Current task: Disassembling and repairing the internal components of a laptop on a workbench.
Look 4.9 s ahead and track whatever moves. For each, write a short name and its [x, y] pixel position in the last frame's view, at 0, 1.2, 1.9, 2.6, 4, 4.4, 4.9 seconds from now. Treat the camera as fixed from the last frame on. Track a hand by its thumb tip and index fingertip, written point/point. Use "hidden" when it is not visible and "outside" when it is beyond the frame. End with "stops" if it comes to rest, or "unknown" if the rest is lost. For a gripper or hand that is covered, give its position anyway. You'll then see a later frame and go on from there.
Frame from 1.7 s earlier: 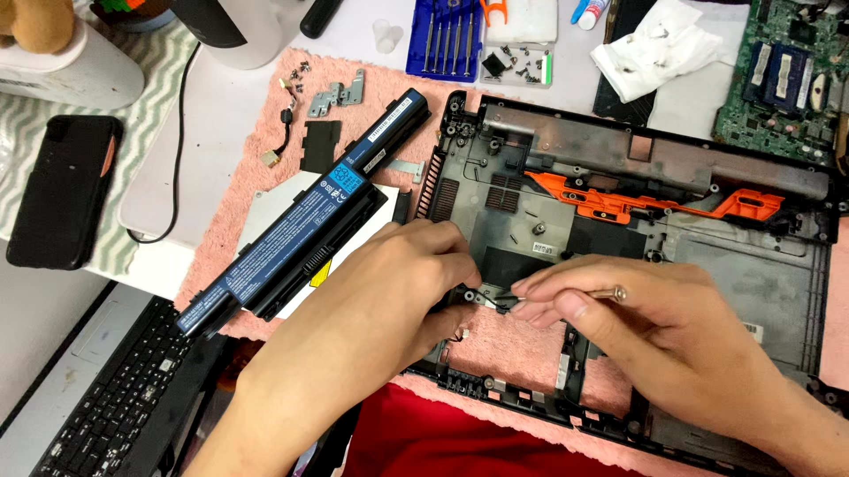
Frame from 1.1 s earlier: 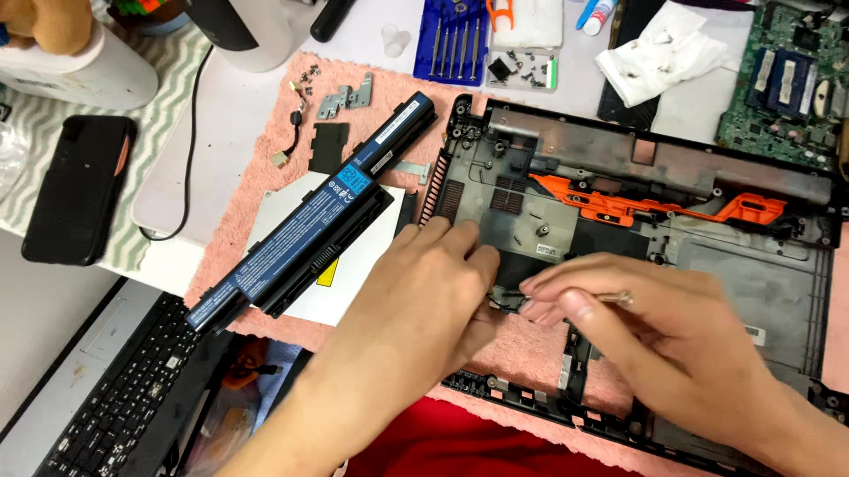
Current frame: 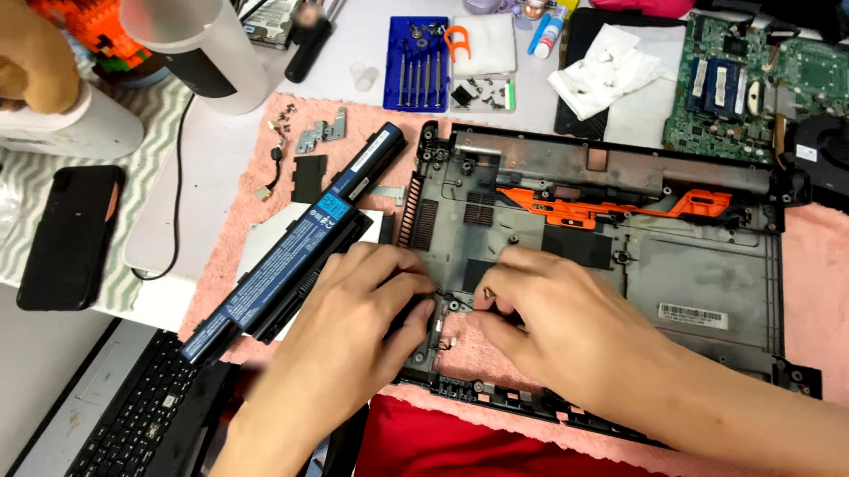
small silver precision screwdriver: [488, 295] [483, 295] [509, 312] [516, 288] [597, 289] [496, 297] [471, 283]
thin black speaker wire: [458, 298] [457, 297] [481, 305] [476, 306] [477, 303] [457, 293] [446, 292]
left hand: [431, 307]/[433, 293] [443, 324]/[432, 292] [460, 324]/[468, 302] [449, 324]/[464, 304] [426, 301]/[428, 273] [423, 304]/[417, 288] [438, 316]/[419, 289]
right hand: [487, 317]/[492, 316] [487, 309]/[498, 315] [498, 321]/[506, 317] [505, 317]/[507, 326] [578, 292]/[548, 281] [494, 299]/[475, 290] [466, 300]/[479, 304]

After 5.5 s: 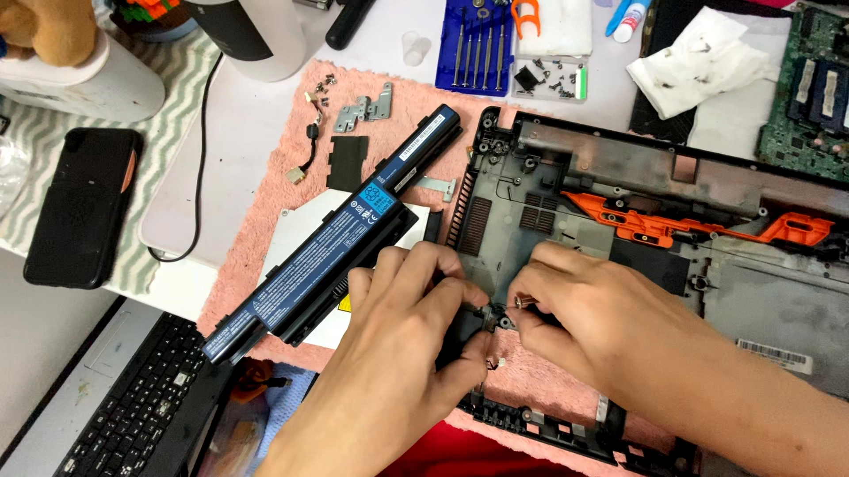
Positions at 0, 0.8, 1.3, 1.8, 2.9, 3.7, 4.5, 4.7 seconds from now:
small silver precision screwdriver: [525, 303] [538, 302] [536, 311] [534, 317] [529, 315] [523, 319] [534, 328] [547, 315]
left hand: [483, 345]/[478, 310] [484, 311]/[483, 318] [484, 312]/[480, 312] [484, 304]/[488, 309] [496, 347]/[488, 309] [490, 341]/[491, 306] [499, 318]/[487, 341] [491, 320]/[483, 332]
right hand: [516, 324]/[532, 320] [531, 321]/[526, 321] [526, 322]/[520, 326] [532, 316]/[515, 319] [527, 318]/[517, 311] [521, 324]/[519, 324] [538, 324]/[506, 326] [562, 318]/[512, 308]

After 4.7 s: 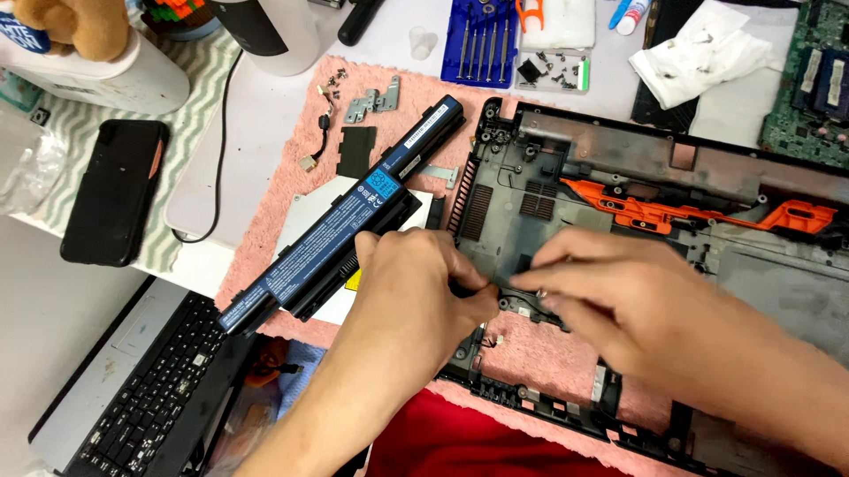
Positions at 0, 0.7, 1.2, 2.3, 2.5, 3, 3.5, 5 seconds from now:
small silver precision screwdriver: [544, 294] [554, 309] [578, 314] [767, 415] [772, 420] [838, 404] outside outside
thin black speaker wire: [515, 297] [513, 297] [521, 301] [538, 315] stops
left hand: [491, 301]/[482, 311] [487, 301]/[490, 299] [457, 310]/[466, 295] [488, 405]/[487, 380] [493, 406]/[490, 380] [494, 406]/[500, 376] [490, 399]/[477, 352] [484, 413]/[475, 398]
right hand: [557, 296]/[510, 288] [559, 314]/[522, 298] [595, 321]/[552, 299] [824, 415]/[756, 410] [833, 425]/[766, 413] outside/[823, 395] outside outside

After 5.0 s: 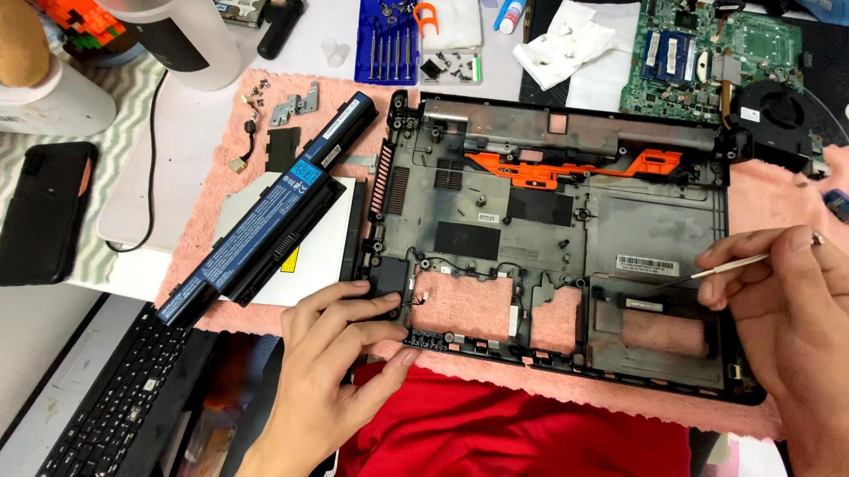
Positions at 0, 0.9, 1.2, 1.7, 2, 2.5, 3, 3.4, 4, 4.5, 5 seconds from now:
small silver precision screwdriver: [732, 265] [731, 266] [731, 266] [733, 265] [731, 266] [730, 265] [719, 265] [519, 224] [488, 217] [475, 209] [484, 215]
left hand: [411, 349]/[403, 338] [412, 351]/[402, 339] [411, 351]/[402, 337] [411, 349]/[402, 339] [411, 349]/[402, 339] [411, 349]/[402, 339] [427, 362]/[409, 326] [473, 362]/[436, 246] [471, 350]/[441, 251] [458, 362]/[444, 254] [467, 338]/[448, 245]
right hand: [790, 232]/[738, 254] [790, 233]/[736, 257] [790, 232]/[738, 257] [788, 233]/[732, 258] [787, 235]/[735, 256] [788, 231]/[729, 257] [761, 236]/[712, 259] [529, 199]/[501, 234] [493, 186]/[480, 218] [459, 191]/[460, 216] [480, 197]/[470, 222]

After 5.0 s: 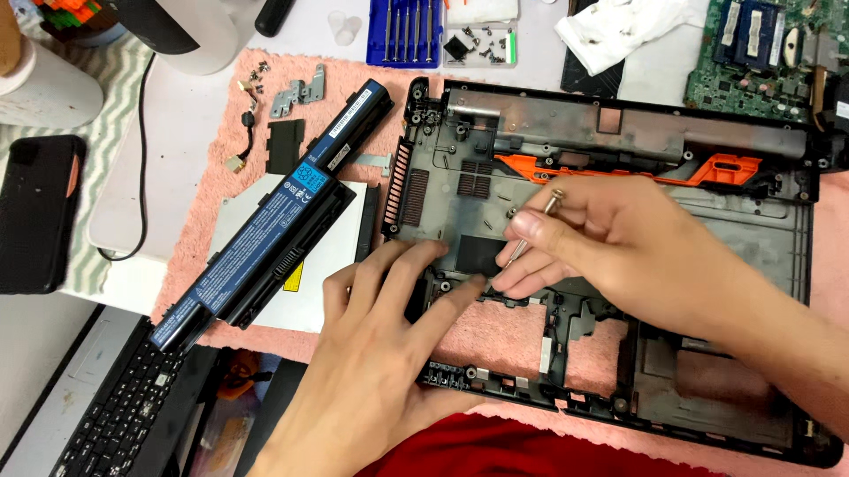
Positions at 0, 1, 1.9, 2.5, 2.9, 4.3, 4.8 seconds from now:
small silver precision screwdriver: [521, 245] [494, 292] [496, 303] [507, 307] [511, 287] [521, 276] [552, 281]
thin black speaker wire: [492, 291] [446, 277] [447, 281] [462, 282] [467, 289] [464, 292] [476, 297]
left hand: [499, 390]/[479, 281] [416, 291]/[426, 275] [436, 291]/[424, 295] [457, 283]/[414, 257] [455, 280]/[407, 261] [447, 280]/[406, 266] [448, 281]/[419, 265]
right hand: [519, 225]/[505, 250] [491, 297]/[483, 290] [493, 300]/[483, 300] [500, 308]/[483, 303] [494, 310]/[482, 303] [505, 303]/[497, 300] [537, 296]/[531, 310]

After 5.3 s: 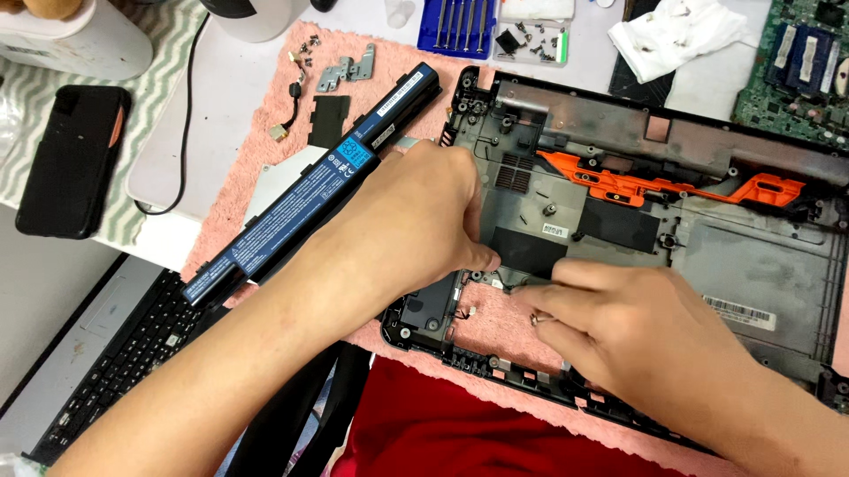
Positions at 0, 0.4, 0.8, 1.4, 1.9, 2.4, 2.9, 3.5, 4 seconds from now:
small silver precision screwdriver: [544, 318] [535, 345] [535, 348] [531, 282] [525, 273] [527, 268] stops
thin black speaker wire: [505, 282] [494, 275] [489, 267] [474, 260] stops
left hand: [482, 271]/[460, 253] [456, 227]/[445, 237] [443, 252]/[458, 247] [435, 251]/[448, 254] [443, 251]/[457, 246] [439, 257]/[446, 262] [437, 264]/[450, 264] [449, 309]/[422, 302] [447, 313]/[435, 301]
right hand: [539, 319]/[516, 302] [572, 326]/[519, 295] [572, 334]/[523, 296] [517, 288]/[495, 274] [514, 280]/[519, 296] [509, 284]/[500, 284] [508, 284]/[499, 291] [505, 283]/[495, 290] [503, 279]/[497, 289]

